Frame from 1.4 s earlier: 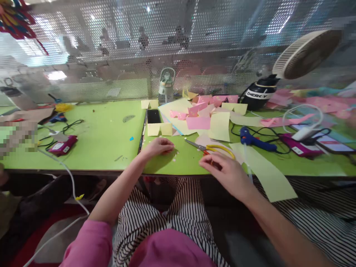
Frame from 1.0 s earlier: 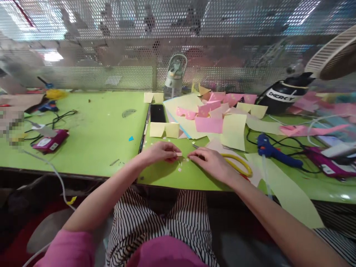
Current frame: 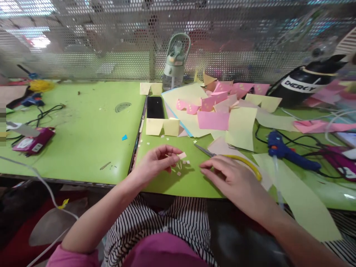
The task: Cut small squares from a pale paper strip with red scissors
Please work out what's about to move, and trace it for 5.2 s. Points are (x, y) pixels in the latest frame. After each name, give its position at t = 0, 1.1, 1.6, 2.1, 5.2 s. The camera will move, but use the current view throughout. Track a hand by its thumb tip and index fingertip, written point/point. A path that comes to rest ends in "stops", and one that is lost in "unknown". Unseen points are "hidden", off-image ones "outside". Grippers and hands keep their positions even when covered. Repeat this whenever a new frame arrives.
red and yellow handled scissors: (225, 159) (224, 164) (224, 181) (225, 205) hidden
small pale paper strip: (182, 156) (176, 162) (184, 161) (191, 165) (190, 167)
left hand: (182, 156)/(181, 154) (176, 163)/(173, 165) (185, 160)/(180, 164) (193, 163)/(187, 168) (193, 166)/(186, 170)
right hand: (206, 167)/(203, 171) (237, 175)/(230, 164) unknown

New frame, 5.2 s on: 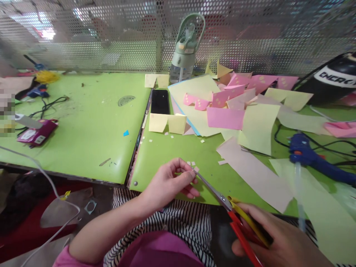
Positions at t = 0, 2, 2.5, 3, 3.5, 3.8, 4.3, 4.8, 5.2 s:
red and yellow handled scissors: hidden (240, 213) (232, 199) (244, 189) (236, 210) (235, 211) (238, 213) stops
small pale paper strip: (195, 171) (195, 174) (208, 207) (201, 189) (195, 182) (191, 179) stops
left hand: (199, 170)/(190, 174) (195, 171)/(189, 164) (205, 208)/(207, 191) (212, 191)/(200, 192) (195, 179)/(190, 179) (195, 181)/(191, 181) (198, 182)/(191, 182) stops

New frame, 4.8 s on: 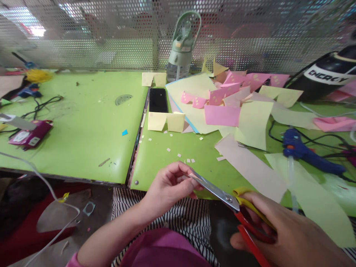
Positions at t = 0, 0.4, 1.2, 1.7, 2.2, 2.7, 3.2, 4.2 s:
small pale paper strip: (193, 177) (193, 176) (199, 177) (194, 178) (194, 178) (194, 177) (193, 178) (201, 178)
right hand: (232, 223)/(244, 219) (230, 224)/(243, 216) (233, 222)/(243, 209) (229, 225)/(243, 211) (228, 227)/(242, 211) (231, 225)/(245, 214) (232, 226)/(247, 215) unknown

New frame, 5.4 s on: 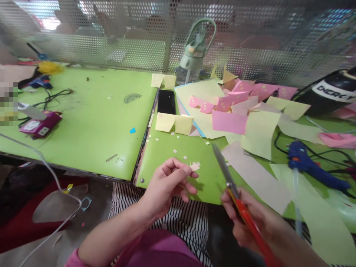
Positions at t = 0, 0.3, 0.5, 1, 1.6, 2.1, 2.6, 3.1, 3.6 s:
red and yellow handled scissors: hidden (231, 216) (229, 213) (228, 212) (229, 212) (247, 210) (256, 176) (263, 149) (255, 142)
small pale paper strip: (194, 168) (193, 165) (196, 168) (197, 168) (198, 170) (203, 175) hidden hidden hidden
left hand: (193, 167)/(187, 173) (192, 164)/(187, 172) (194, 166)/(189, 173) (196, 166)/(191, 174) (199, 167)/(193, 175) (205, 170)/(199, 174) (241, 145)/(233, 146) (162, 113)/(163, 114) (164, 117)/(166, 121)

